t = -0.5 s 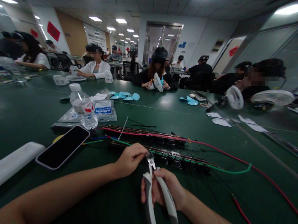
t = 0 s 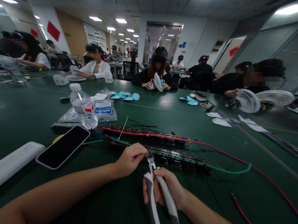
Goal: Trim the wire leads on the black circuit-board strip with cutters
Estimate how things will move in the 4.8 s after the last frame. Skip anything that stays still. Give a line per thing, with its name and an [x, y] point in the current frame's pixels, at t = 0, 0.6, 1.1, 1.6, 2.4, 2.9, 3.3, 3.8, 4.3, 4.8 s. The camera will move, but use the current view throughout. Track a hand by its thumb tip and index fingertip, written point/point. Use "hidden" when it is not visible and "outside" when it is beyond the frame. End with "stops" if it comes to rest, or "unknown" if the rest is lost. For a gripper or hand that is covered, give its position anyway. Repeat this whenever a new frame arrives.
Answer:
right hand: [155, 169]/[143, 188] [154, 169]/[146, 188] [155, 169]/[144, 187] [155, 169]/[147, 189] [155, 168]/[149, 189] [156, 169]/[147, 186] [156, 169]/[147, 187] [156, 168]/[152, 190] [157, 166]/[151, 186] [155, 167]/[145, 185]

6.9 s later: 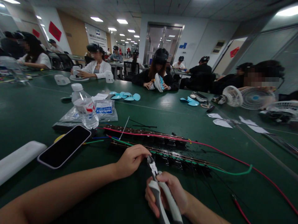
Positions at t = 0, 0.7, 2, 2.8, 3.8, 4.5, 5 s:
white and gray handled cutters: [160, 186] [157, 182] stops
right hand: [157, 172]/[152, 196] [156, 170]/[143, 189] [156, 169]/[145, 189] [155, 169]/[148, 189] [156, 168]/[150, 189] [156, 168]/[146, 187] [156, 168]/[146, 189]

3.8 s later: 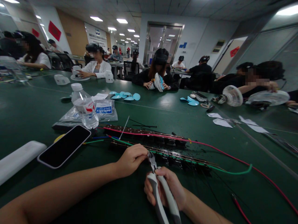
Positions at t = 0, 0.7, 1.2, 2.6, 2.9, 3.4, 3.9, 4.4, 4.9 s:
right hand: [156, 168]/[150, 188] [156, 167]/[146, 186] [156, 168]/[146, 188] [154, 167]/[143, 186] [155, 168]/[143, 186] [155, 168]/[142, 187] [155, 168]/[145, 187] stops

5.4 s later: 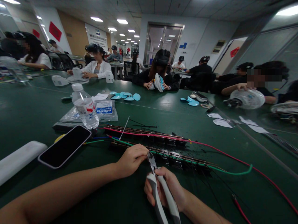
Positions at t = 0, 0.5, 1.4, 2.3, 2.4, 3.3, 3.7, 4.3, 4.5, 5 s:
white and gray handled cutters: [158, 181] [156, 182] [156, 181] [154, 183] [154, 183] [154, 183] [164, 185] [184, 185] [187, 183] [182, 187]
left hand: [147, 155]/[149, 160] [146, 154]/[149, 159] [147, 155]/[150, 157] [147, 157]/[150, 156] [147, 156]/[150, 155] [147, 158]/[149, 160] [148, 154]/[145, 154] [148, 185]/[158, 191] [150, 188]/[167, 202] [151, 183]/[161, 186]
right hand: [155, 168]/[151, 188] [155, 168]/[145, 188] [155, 168]/[142, 185] [154, 170]/[139, 188] [154, 170]/[139, 188] [154, 169]/[139, 188] [162, 173]/[154, 194] [180, 171]/[177, 197] [184, 170]/[181, 199] [179, 174]/[173, 201]

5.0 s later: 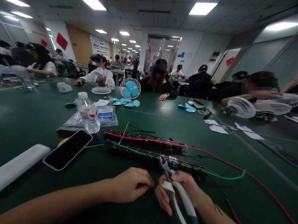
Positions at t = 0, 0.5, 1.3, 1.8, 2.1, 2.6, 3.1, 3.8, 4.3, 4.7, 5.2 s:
white and gray handled cutters: [174, 186] [161, 187] [156, 197] [156, 187] stops
left hand: [147, 184]/[156, 186] [148, 158]/[145, 156] [148, 153]/[150, 152] [148, 159]/[150, 162] [147, 159]/[150, 162] [147, 161]/[151, 165] stops
right hand: [171, 175]/[165, 199] [161, 177]/[148, 201] [157, 186]/[145, 212] [155, 174]/[143, 192] [155, 174]/[143, 194] [156, 174]/[145, 194] [156, 174]/[147, 195] [156, 174]/[150, 193] [156, 174]/[148, 193] [156, 174]/[148, 193] [155, 174]/[151, 191]

